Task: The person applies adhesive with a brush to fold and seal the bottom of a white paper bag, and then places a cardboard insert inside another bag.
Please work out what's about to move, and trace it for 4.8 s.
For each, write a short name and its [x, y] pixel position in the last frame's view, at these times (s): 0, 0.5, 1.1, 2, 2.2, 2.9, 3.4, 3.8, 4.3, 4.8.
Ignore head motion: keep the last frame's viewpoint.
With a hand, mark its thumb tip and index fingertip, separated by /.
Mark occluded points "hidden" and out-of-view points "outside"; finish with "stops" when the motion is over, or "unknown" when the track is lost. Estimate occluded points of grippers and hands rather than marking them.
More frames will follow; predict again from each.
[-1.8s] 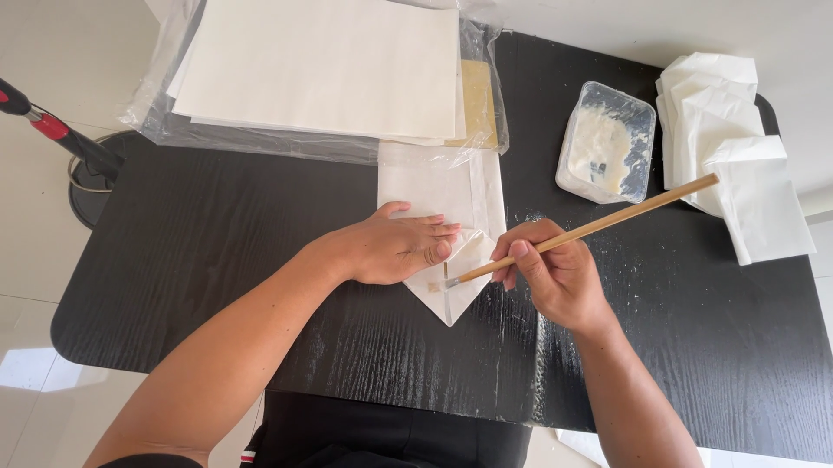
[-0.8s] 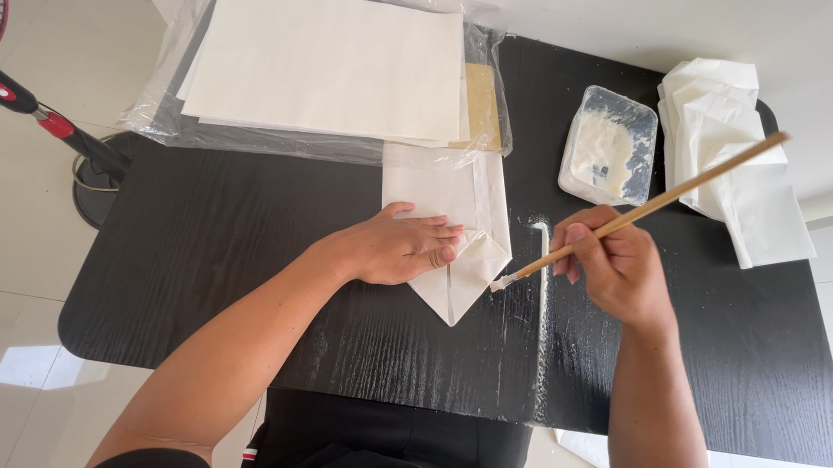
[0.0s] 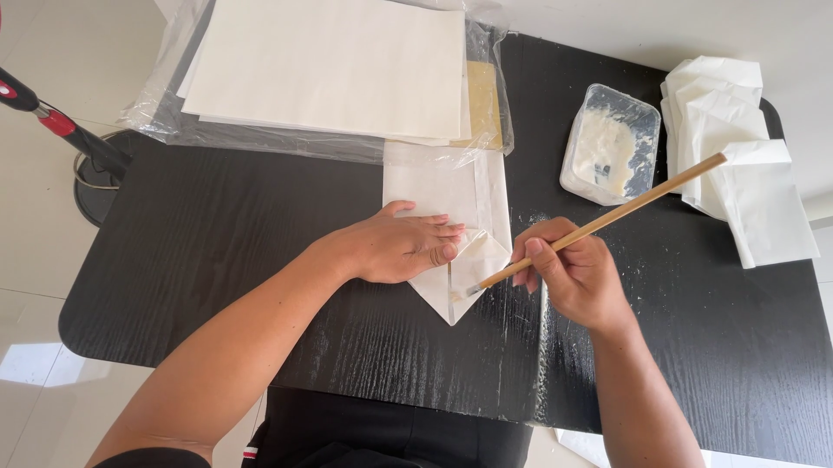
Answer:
wooden glue brush: [595, 225] [637, 221] [596, 225] [592, 230] [617, 229] [584, 236] [678, 222] [746, 194] [664, 198] [623, 212]
left hand: [462, 243]/[459, 247] [462, 244]/[460, 245] [461, 245]/[461, 247] [462, 245]/[460, 248] [463, 245]/[460, 248] [460, 244]/[460, 247] [468, 270]/[458, 246] [434, 323]/[469, 239] [428, 286]/[494, 228] [458, 278]/[474, 211]
right hand: [534, 242]/[520, 258] [562, 234]/[547, 250] [538, 248]/[523, 262] [533, 252]/[520, 269] [550, 249]/[536, 265] [524, 260]/[511, 277] [618, 227]/[594, 240] [704, 163]/[686, 164] [645, 173]/[683, 150] [708, 293]/[690, 197]

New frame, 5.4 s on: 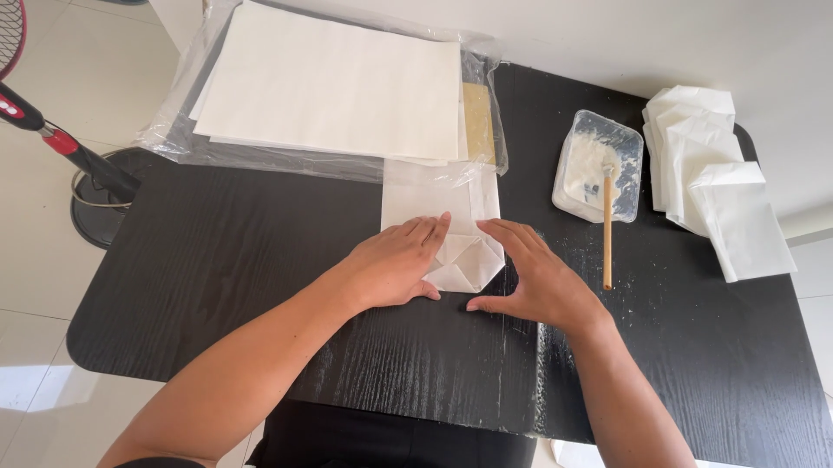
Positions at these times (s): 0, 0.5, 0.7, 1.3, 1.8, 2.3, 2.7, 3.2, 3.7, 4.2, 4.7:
white paper bag: [444, 218] [447, 225] [444, 226] [439, 243] [431, 255] [420, 298] [417, 305] [426, 339] [425, 290] [428, 351] [454, 358]
yellow cardboard insert: [478, 130] [478, 130] [478, 130] [471, 165] [441, 179] [436, 201] [439, 203] [447, 220] [445, 206] [419, 265] [412, 264]
left hand: [437, 294]/[449, 221] [443, 273]/[444, 218] [441, 269]/[436, 233] [444, 313]/[432, 293] [429, 341]/[417, 316] [402, 213]/[373, 181] [418, 192]/[367, 170] [418, 202]/[370, 168] [333, 138]/[403, 196] [428, 210]/[404, 184] [400, 163]/[385, 180]
right hand: [471, 312]/[479, 227] [454, 304]/[465, 241] [453, 288]/[466, 248] [451, 295]/[447, 295] [451, 343]/[447, 302] [448, 276]/[490, 209] [473, 241]/[505, 201] [492, 225]/[505, 210] [545, 198]/[501, 216] [475, 275]/[482, 215] [476, 259]/[483, 200]

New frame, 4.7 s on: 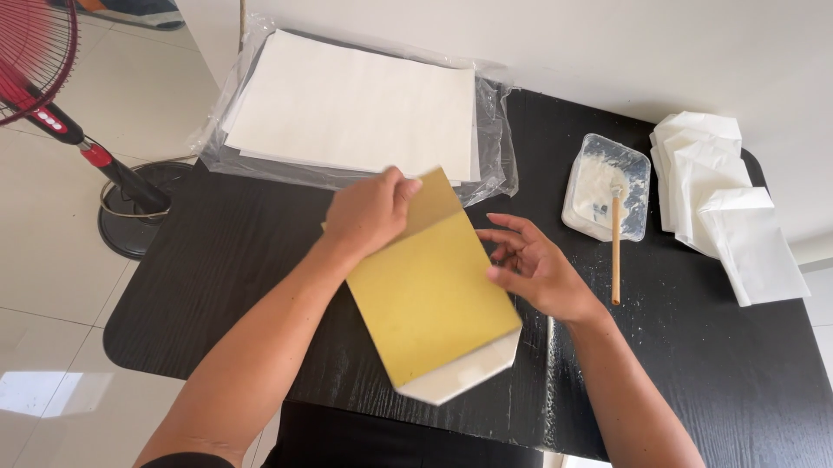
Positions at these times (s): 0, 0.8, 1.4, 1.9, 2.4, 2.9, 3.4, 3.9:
white paper bag: [462, 372] [488, 226] [484, 223] [519, 251] outside [793, 265] [774, 261] [782, 296]
yellow cardboard insert: [423, 279] [401, 193] [372, 189] [375, 196] [405, 341] [427, 311] [445, 307] [439, 316]
left hand: [414, 183]/[399, 199] [306, 125]/[325, 167] [270, 118]/[305, 159] [287, 114]/[312, 157] [437, 222]/[390, 253] [455, 220]/[425, 246] [468, 222]/[432, 245] [478, 238]/[462, 213]
right hand: [486, 276]/[493, 219] [492, 240]/[494, 240] [521, 241]/[520, 249] [515, 292]/[551, 262] outside outside [761, 230]/[799, 246] [731, 280]/[734, 270]

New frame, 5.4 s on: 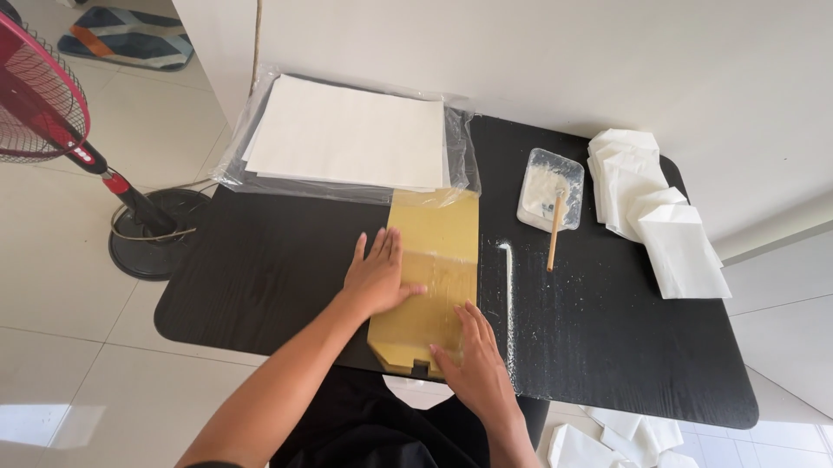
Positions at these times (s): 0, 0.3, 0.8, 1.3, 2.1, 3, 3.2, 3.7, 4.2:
yellow cardboard insert: [428, 279] [434, 258] [433, 251] [434, 255] [434, 255] [434, 255] [456, 263] [448, 249] [444, 255]
white paper sheet: [353, 135] [353, 135] [353, 135] [353, 135] [346, 130] [351, 172] [330, 244] [297, 305] [354, 307]
left hand: [427, 287]/[399, 233] [430, 262]/[404, 211] [431, 261]/[403, 207] [412, 189]/[406, 176] [399, 174]/[396, 180] [370, 221]/[357, 229] [357, 312]/[338, 325] [355, 360]/[351, 311] [382, 330]/[362, 282]
right hand: [433, 346]/[457, 307] [435, 327]/[456, 294] [436, 322]/[456, 297] [452, 268]/[469, 228] [445, 255]/[463, 232] [443, 357]/[448, 302] [457, 350]/[450, 332] [488, 295]/[480, 277] [472, 305]/[470, 280]

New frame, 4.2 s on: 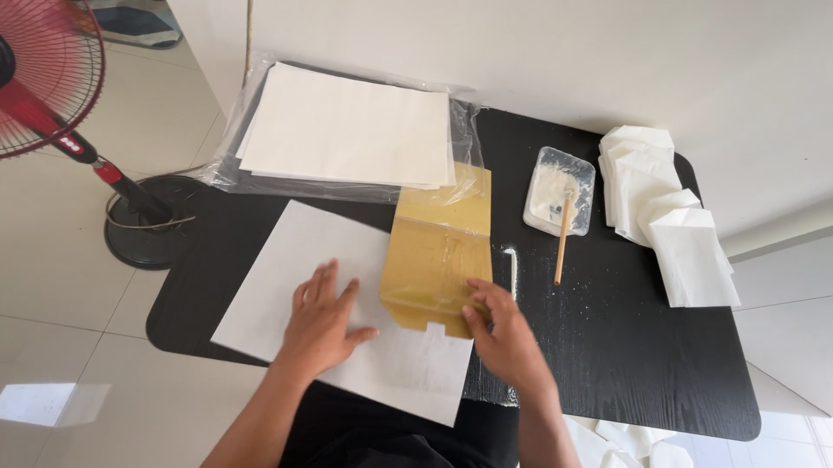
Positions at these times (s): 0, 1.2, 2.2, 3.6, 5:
yellow cardboard insert: [440, 256] [443, 256] [442, 259] [448, 250] [426, 246]
white paper sheet: [345, 309] [382, 309] [382, 306] [383, 292] [378, 283]
left hand: [375, 331]/[354, 281] [392, 366]/[370, 279] [397, 361]/[372, 274] [396, 343]/[382, 268] [393, 339]/[373, 268]
right hand: [468, 309]/[467, 282] [463, 331]/[462, 333] [460, 335]/[463, 333] [455, 326]/[456, 326] [450, 316]/[450, 318]

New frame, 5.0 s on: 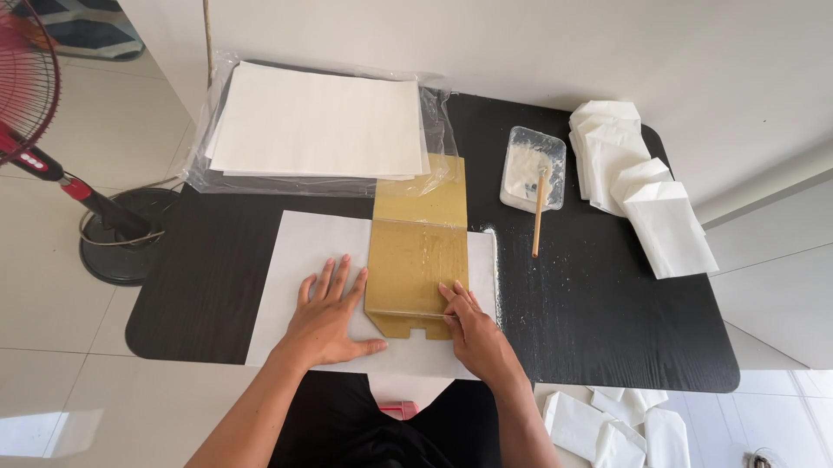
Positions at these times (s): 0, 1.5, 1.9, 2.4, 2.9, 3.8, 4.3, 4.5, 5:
yellow cardboard insert: [418, 250] [424, 230] stops
white paper sheet: [366, 294] [366, 294] [366, 294] [366, 294] [369, 286] [392, 283] [406, 283] [422, 288] [423, 292]
left hand: [390, 348]/[364, 276] [396, 339]/[368, 263] [394, 338]/[368, 261] [393, 344]/[380, 267] [382, 360]/[368, 264] [399, 368]/[389, 273] [412, 275]/[380, 244] [434, 273]/[404, 245] [424, 285]/[404, 241]
right hand: [448, 320]/[448, 321] [457, 318]/[454, 321] [455, 318]/[455, 320] [439, 321]/[445, 279] [429, 309]/[444, 270] [431, 309]/[447, 271] [435, 307]/[453, 265] [441, 286]/[461, 260] [445, 296]/[460, 257]

